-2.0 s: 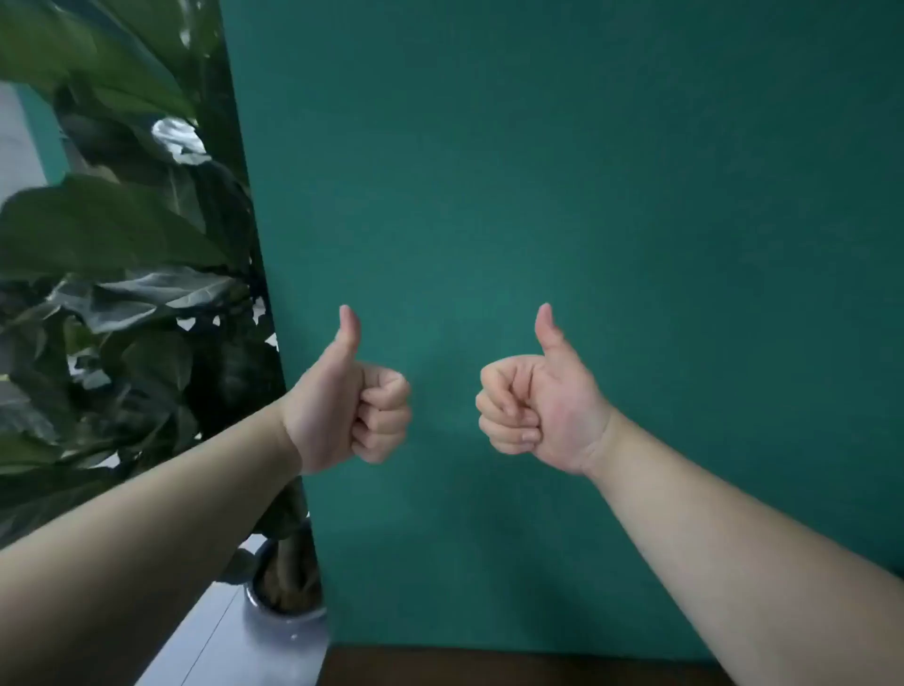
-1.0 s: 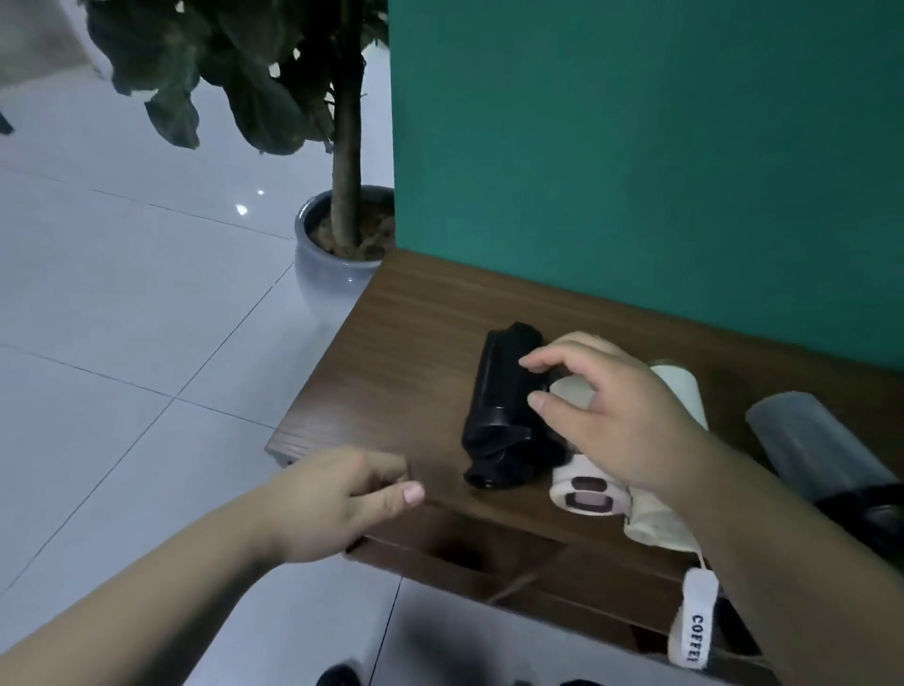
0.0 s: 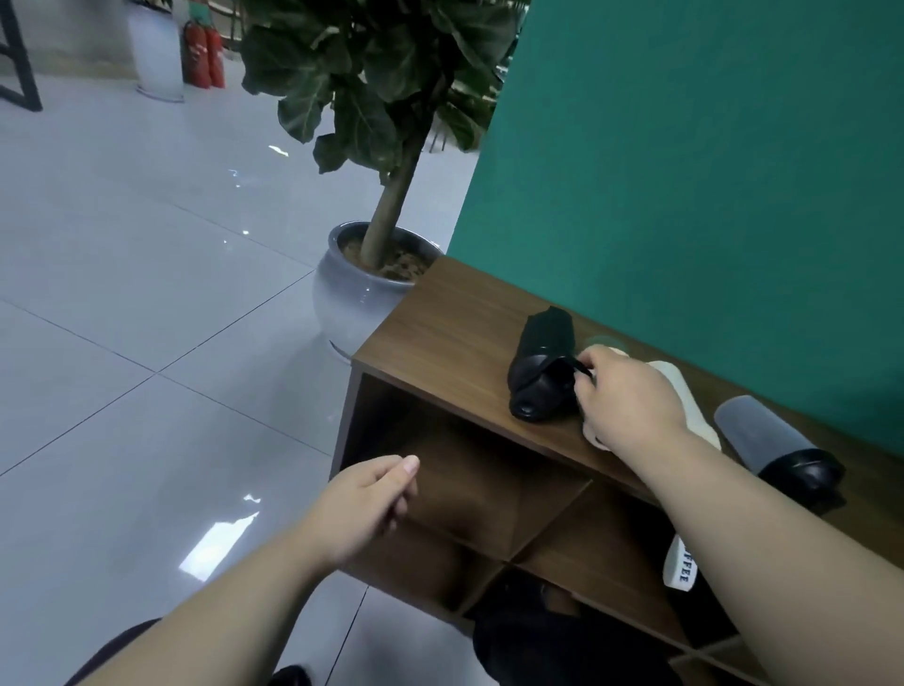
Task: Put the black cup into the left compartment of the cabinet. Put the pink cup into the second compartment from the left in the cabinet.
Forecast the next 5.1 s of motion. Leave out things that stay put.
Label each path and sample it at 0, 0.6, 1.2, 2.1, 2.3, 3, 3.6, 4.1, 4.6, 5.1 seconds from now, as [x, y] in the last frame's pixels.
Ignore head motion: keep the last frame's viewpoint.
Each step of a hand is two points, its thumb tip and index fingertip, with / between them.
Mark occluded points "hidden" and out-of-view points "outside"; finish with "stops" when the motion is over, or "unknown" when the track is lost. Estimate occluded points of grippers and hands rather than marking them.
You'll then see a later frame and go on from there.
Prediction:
black shaker cup: [542, 364] [426, 502] [410, 480] [400, 455] stops
left hand: [410, 458]/[407, 503] [401, 565]/[388, 442] [411, 531]/[402, 480] [397, 491]/[390, 465] [391, 496]/[381, 466] [373, 495]/[368, 464] [368, 495]/[366, 470] [375, 502]/[371, 484] [462, 556]/[460, 550] [496, 546]/[494, 546]
right hand: [584, 368]/[580, 359] [464, 434]/[444, 428] [413, 520]/[418, 465] [380, 491]/[403, 447] [391, 495]/[405, 451] [398, 499]/[409, 467] [388, 491]/[413, 473] [436, 515]/[440, 482] [529, 524]/[516, 487] [562, 405]/[634, 386]

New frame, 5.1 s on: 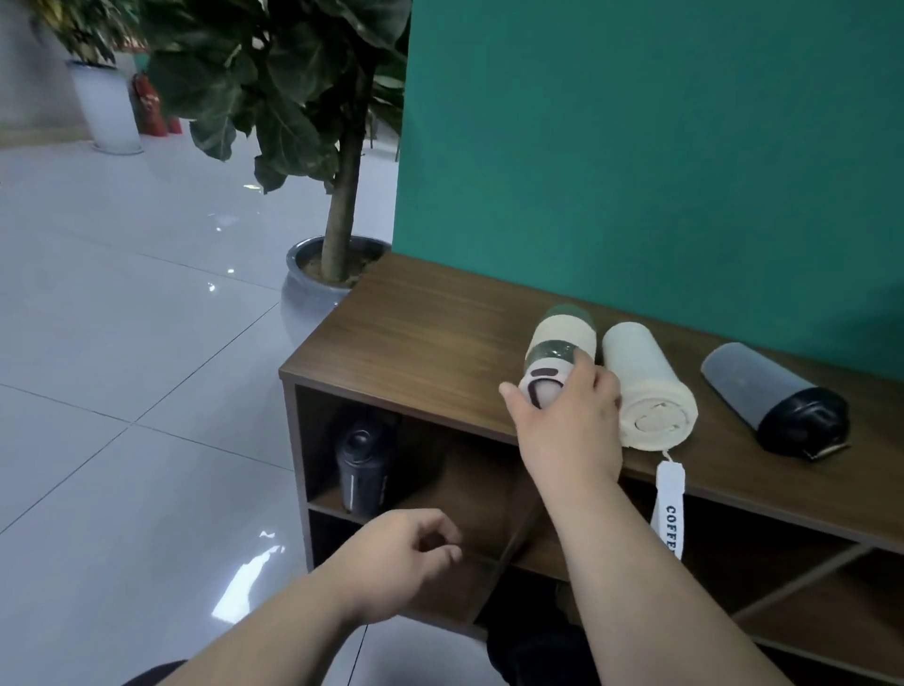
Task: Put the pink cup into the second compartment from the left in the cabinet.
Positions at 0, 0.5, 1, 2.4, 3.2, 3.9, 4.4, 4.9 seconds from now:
pink-lidded glass cup with cream sleeve: [558, 354] [537, 347] [527, 332] [463, 499] [454, 490] stops
left hand: [457, 549]/[458, 548] [432, 520]/[435, 521] [432, 529]/[436, 529] [463, 556]/[445, 501] [448, 542]/[429, 505] [445, 541]/[425, 506] [445, 543]/[425, 508] [437, 566]/[413, 502]
right hand: [508, 382]/[584, 348] [497, 391]/[537, 323] [493, 369]/[521, 340] [443, 499]/[480, 460] [441, 487]/[447, 465] [446, 501]/[450, 461] [449, 507]/[456, 469] [447, 544]/[494, 489]

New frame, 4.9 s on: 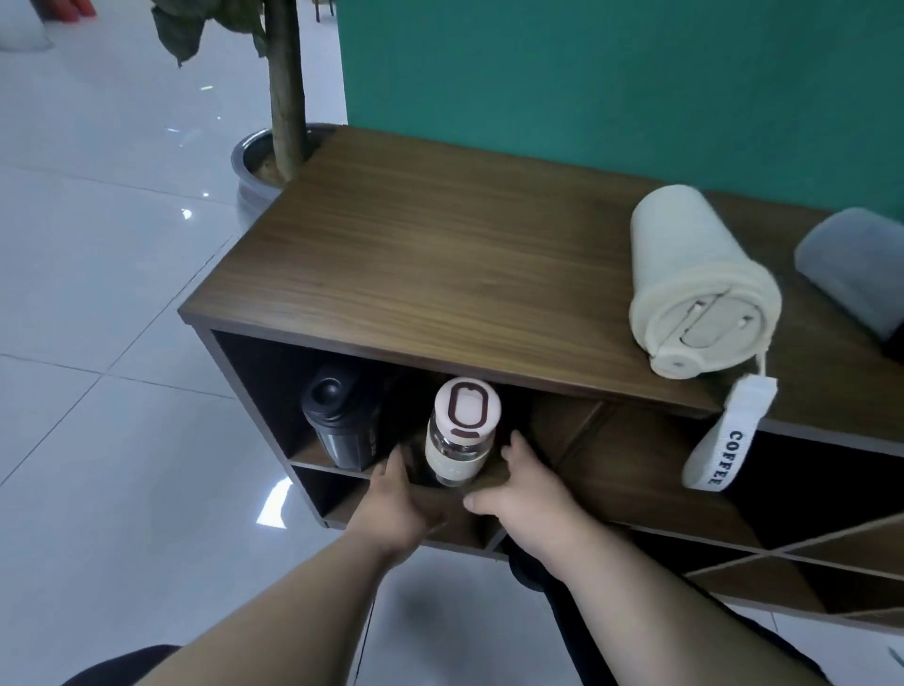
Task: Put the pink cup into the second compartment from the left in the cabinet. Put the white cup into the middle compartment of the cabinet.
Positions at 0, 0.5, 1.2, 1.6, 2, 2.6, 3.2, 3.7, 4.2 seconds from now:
white coffee tumbler with strap: [698, 280] [698, 280] [725, 273] [857, 441] [666, 517] [634, 458] stops
left hand: [446, 520]/[412, 446] [523, 553]/[514, 517] [561, 523]/[562, 509] [607, 565]/[614, 537] [675, 616]/[664, 519] [648, 512]/[612, 455] [612, 511]/[579, 470] [606, 512]/[575, 475] [606, 505]/[582, 471]
right hand: [455, 504]/[508, 426] [649, 467]/[699, 400] [683, 330]/[850, 254] outside [690, 569]/[699, 442] [640, 483]/[656, 423] [638, 479]/[665, 413] [629, 476]/[666, 420] [628, 476]/[673, 427]

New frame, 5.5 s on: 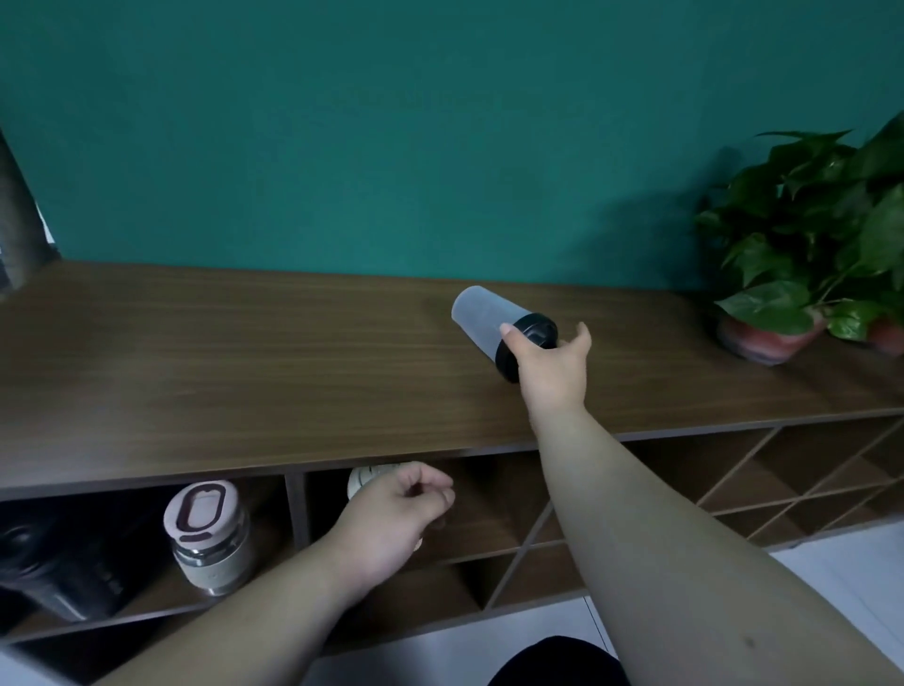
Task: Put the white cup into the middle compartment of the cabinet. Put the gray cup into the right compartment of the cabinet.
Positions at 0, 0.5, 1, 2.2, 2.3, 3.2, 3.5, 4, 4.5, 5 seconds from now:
white coffee tumbler with strap: [369, 482] [369, 482] [369, 482] [369, 482] [369, 482] [369, 482] [369, 482] [369, 482] [369, 482] [382, 508]
translucent gray shaker cup with black lid: [501, 330] [532, 460] [500, 529] [478, 509] [478, 510] [481, 510] [481, 508] [481, 507] [489, 500] [489, 500]
left hand: [448, 495]/[453, 493] [451, 557]/[447, 523] [521, 602]/[490, 527] [475, 541]/[455, 510] [475, 540]/[455, 513] [476, 547]/[453, 504] [489, 539]/[461, 500] [487, 538]/[464, 505] [477, 602]/[460, 564] [395, 566]/[339, 513]
right hand: [503, 320]/[579, 324] [562, 483]/[591, 395] [494, 569]/[511, 460] [468, 531]/[486, 468] [467, 529]/[486, 467] [469, 553]/[509, 474] [467, 527]/[498, 466] [470, 526]/[499, 469] [502, 542]/[512, 488] [363, 545]/[417, 459]

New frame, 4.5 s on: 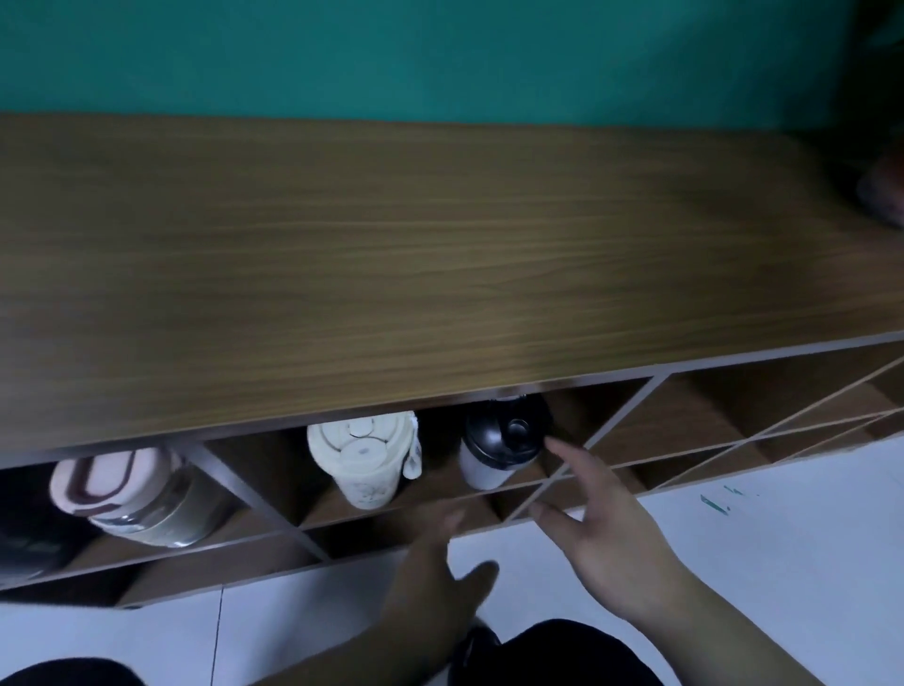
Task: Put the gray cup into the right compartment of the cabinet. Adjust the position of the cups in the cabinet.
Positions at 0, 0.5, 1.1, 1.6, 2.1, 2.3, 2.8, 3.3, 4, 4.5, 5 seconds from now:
black shaker cup: [31, 530] [31, 530] [31, 530] [31, 530] [31, 530] [31, 530] [31, 530] [31, 530] [31, 530] [31, 530] outside
pink-lidded glass cup with cream sleeve: [141, 495] [141, 495] [141, 495] [141, 495] [141, 495] [141, 495] [141, 495] [124, 485] [101, 491] [40, 509] [40, 509]
left hand: [493, 559]/[471, 509] [379, 533]/[312, 455] [382, 493]/[343, 425] [376, 489]/[344, 425] [376, 509]/[346, 468] [326, 599]/[326, 553] [129, 578]/[139, 535] [143, 544]/[133, 478] [136, 542]/[135, 488] [74, 629]/[117, 590] outside
right hand: [527, 499]/[541, 425] [320, 527]/[401, 396] [312, 491]/[375, 410] [323, 478]/[373, 414] [324, 507]/[384, 414] [291, 554]/[320, 496] [24, 587]/[148, 440] [42, 540]/[104, 455] [75, 525]/[121, 452] outside outside

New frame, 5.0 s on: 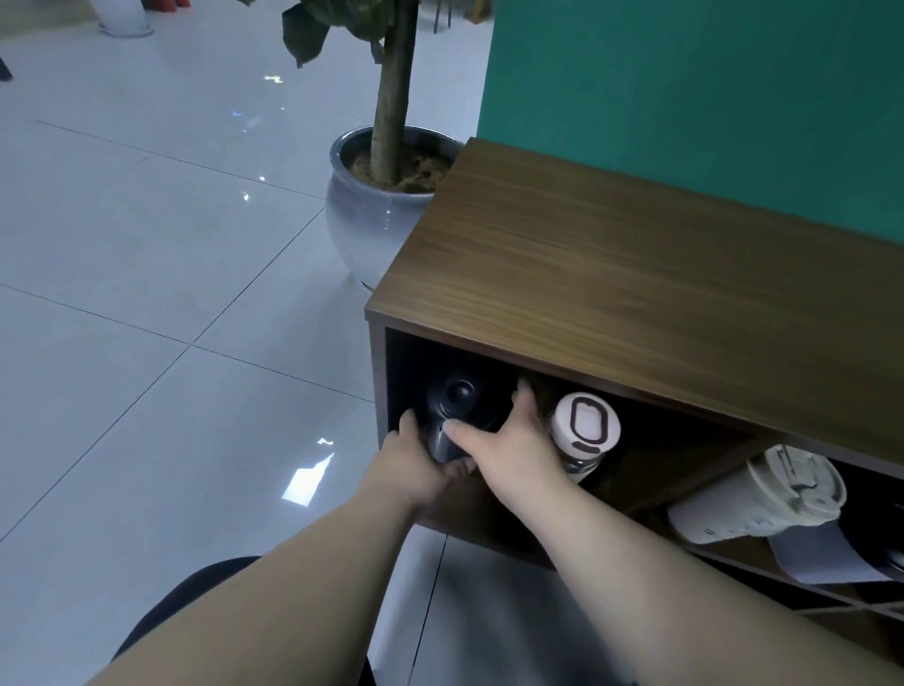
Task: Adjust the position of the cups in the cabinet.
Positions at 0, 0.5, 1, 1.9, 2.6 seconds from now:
black shaker cup: [458, 410] [458, 405] [461, 406] [460, 406] [498, 450]
left hand: [475, 454]/[421, 422] [463, 450]/[432, 432] [463, 448]/[432, 432] [461, 453]/[428, 437] [530, 505]/[507, 532]
right hand: [444, 422]/[516, 373] [424, 414]/[485, 380] [428, 414]/[480, 385] [433, 435]/[487, 381] [591, 485]/[591, 546]

